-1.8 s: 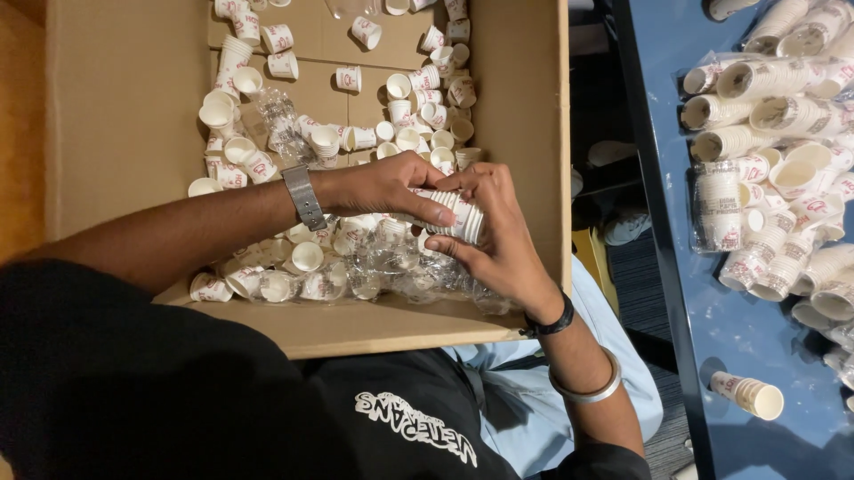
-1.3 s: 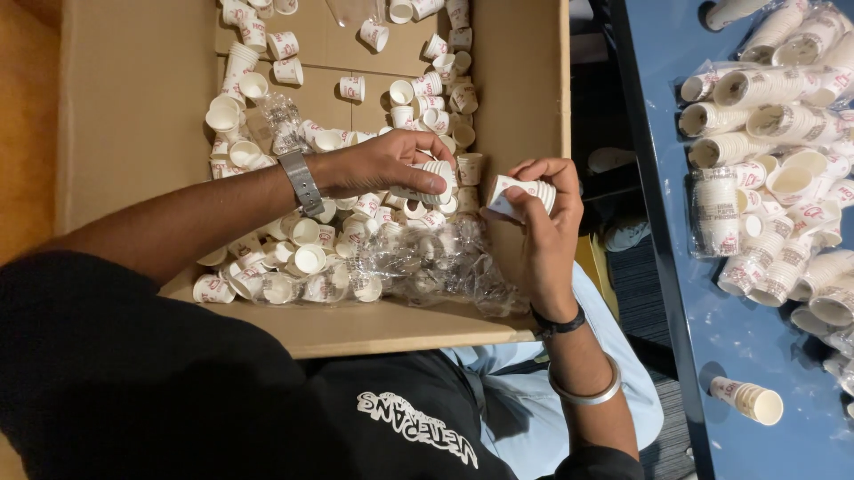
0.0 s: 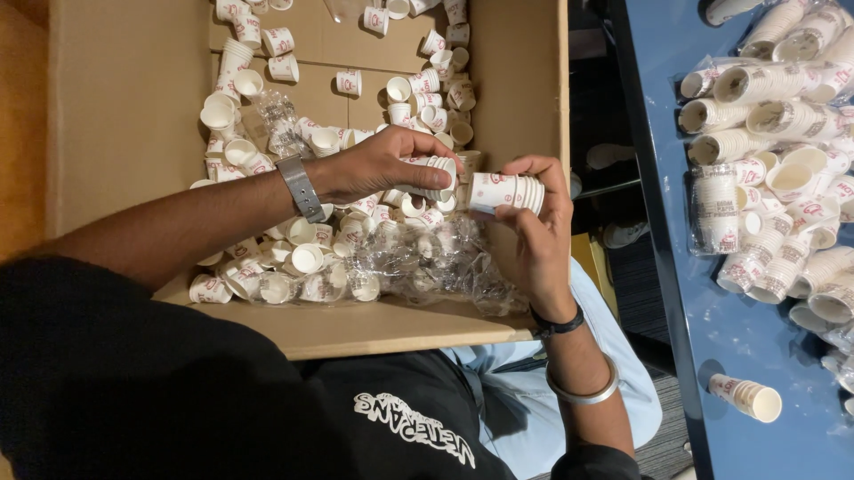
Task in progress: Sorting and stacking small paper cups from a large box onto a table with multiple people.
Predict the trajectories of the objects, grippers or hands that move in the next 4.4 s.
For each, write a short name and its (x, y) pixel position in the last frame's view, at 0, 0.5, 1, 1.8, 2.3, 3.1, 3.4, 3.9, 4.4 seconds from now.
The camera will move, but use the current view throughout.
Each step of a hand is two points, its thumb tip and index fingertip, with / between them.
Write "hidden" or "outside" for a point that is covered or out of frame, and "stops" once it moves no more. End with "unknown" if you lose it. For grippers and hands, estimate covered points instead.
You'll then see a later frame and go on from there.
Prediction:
stack of small white paper cups: (507, 195) (482, 210) (527, 196) (482, 205) (510, 198) (481, 207) (513, 196) (491, 198) (471, 225)
stack of small white paper cups: (430, 177) (437, 192) (424, 174) (433, 188) (429, 174) (436, 185) (427, 160) (442, 170) hidden
left hand: (444, 181)/(459, 170) (452, 200)/(467, 183) (441, 179)/(453, 170) (449, 202)/(466, 177) (441, 179)/(456, 165) (451, 194)/(465, 175) (440, 163)/(452, 157) (452, 170)/(465, 167) (469, 220)/(479, 203)
right hand: (502, 210)/(514, 172) (443, 225)/(471, 175) (515, 212)/(528, 175) (442, 221)/(469, 176) (503, 214)/(516, 184) (448, 217)/(469, 177) (501, 206)/(522, 177) (476, 210)/(499, 179) (448, 240)/(483, 167)

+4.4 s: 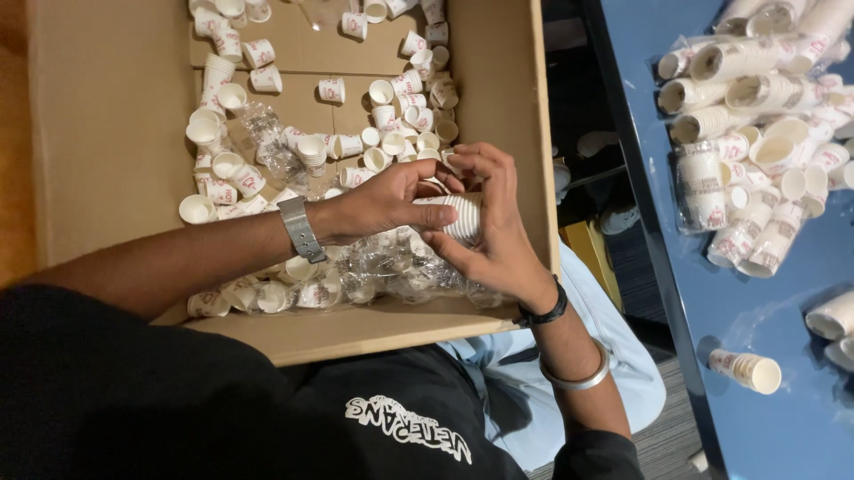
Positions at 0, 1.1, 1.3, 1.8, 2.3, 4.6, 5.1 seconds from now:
stack of small white paper cups: (451, 216) (770, 289) (849, 333) (836, 418) (805, 403) hidden (735, 376)
left hand: (449, 211)/(459, 192) (821, 267)/(805, 298) outside outside (817, 421)/(813, 403) (751, 391)/(747, 389) (753, 390)/(754, 390)
right hand: (429, 233)/(459, 156) (809, 450)/(819, 453) (781, 433)/(827, 454) (763, 399)/(823, 424) (777, 417)/(838, 445) unknown

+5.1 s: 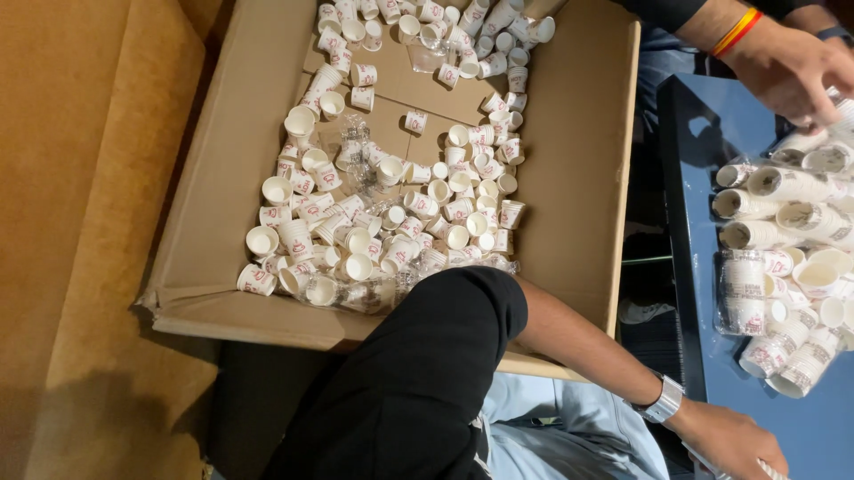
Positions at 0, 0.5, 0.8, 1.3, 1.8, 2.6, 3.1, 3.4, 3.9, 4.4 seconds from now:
stack of small white paper cups: (754, 471) (764, 467) (761, 473) outside outside outside outside outside (767, 475) (763, 472)
left hand: outside outside outside/(731, 475) outside outside outside outside outside outside outside

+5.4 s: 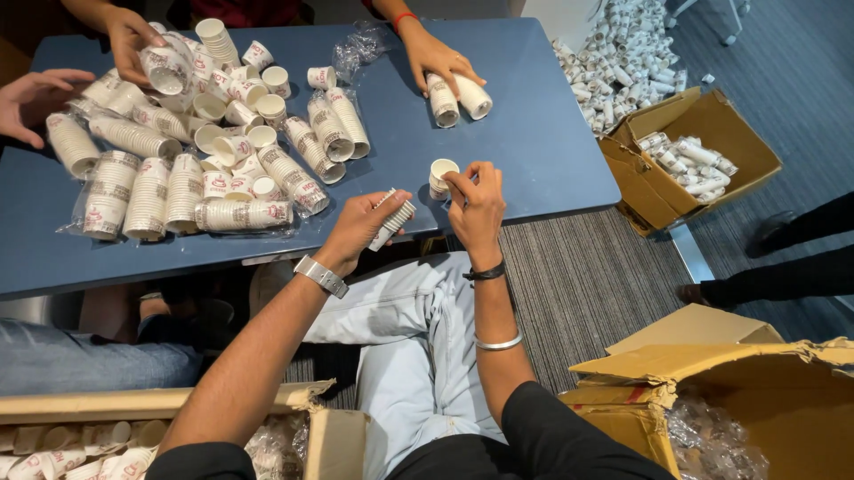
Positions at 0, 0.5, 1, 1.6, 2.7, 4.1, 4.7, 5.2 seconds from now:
left hand: (402, 194)/(414, 205) (403, 198)/(414, 208) (405, 199)/(408, 218) (400, 199)/(412, 208) (402, 203)/(402, 194) (397, 198)/(397, 190) stops
right hand: (450, 183)/(446, 174) (415, 215)/(414, 211) (452, 172)/(453, 164) (414, 190)/(427, 161) (417, 216)/(417, 209) (418, 207)/(418, 200) (453, 180)/(449, 171) (408, 200)/(421, 165)

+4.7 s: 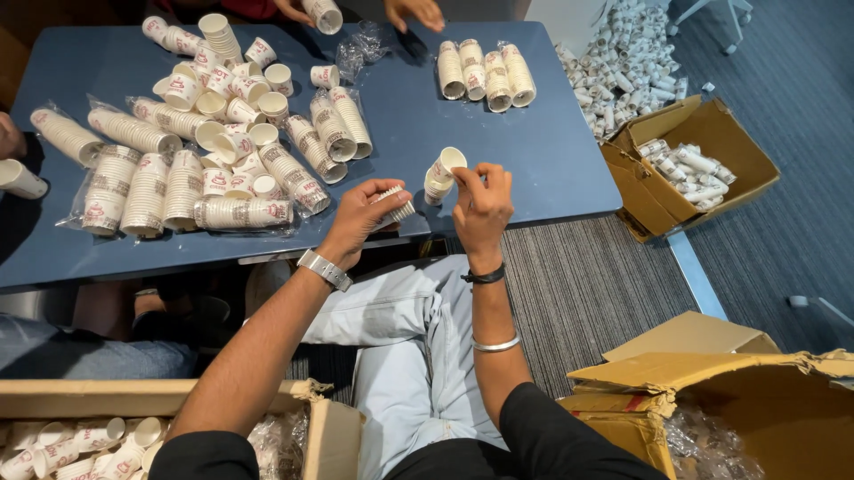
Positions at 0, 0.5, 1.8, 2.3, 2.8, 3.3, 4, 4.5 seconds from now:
right hand: (460, 179)/(457, 170) (415, 198)/(428, 164) (430, 184)/(436, 161) (410, 210)/(412, 209) (425, 207)/(423, 204) (448, 180)/(447, 160) (410, 206)/(412, 200) (450, 181)/(440, 169)

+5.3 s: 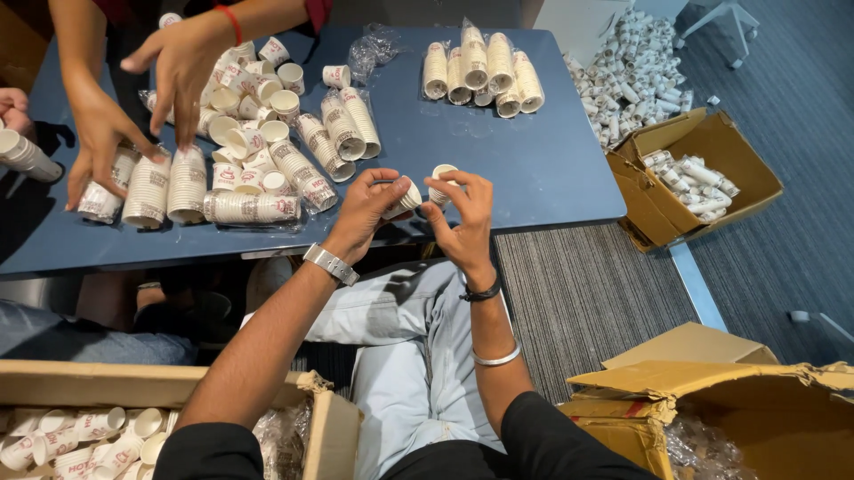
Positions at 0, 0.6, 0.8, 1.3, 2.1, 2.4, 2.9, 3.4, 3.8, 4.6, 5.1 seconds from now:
small white paper cup: hidden hidden hidden hidden hidden hidden hidden (456, 156) (445, 170) hidden hidden
left hand: (401, 182)/(396, 176) (406, 187)/(408, 179) (406, 186)/(408, 179) (405, 184)/(411, 179) (403, 184)/(404, 178) (397, 187)/(400, 182) (392, 182)/(400, 173) (388, 180)/(395, 177) (390, 180)/(398, 179) (374, 165)/(392, 170) (370, 164)/(388, 172)
right hand: (419, 204)/(429, 182) (467, 178)/(469, 167) (464, 185)/(460, 170) (427, 196)/(439, 167) (464, 175)/(466, 166) (457, 176)/(457, 161) (421, 197)/(428, 177) (462, 173)/(467, 164) (443, 179)/(450, 154) (454, 178)/(454, 167) (454, 177)/(452, 162)

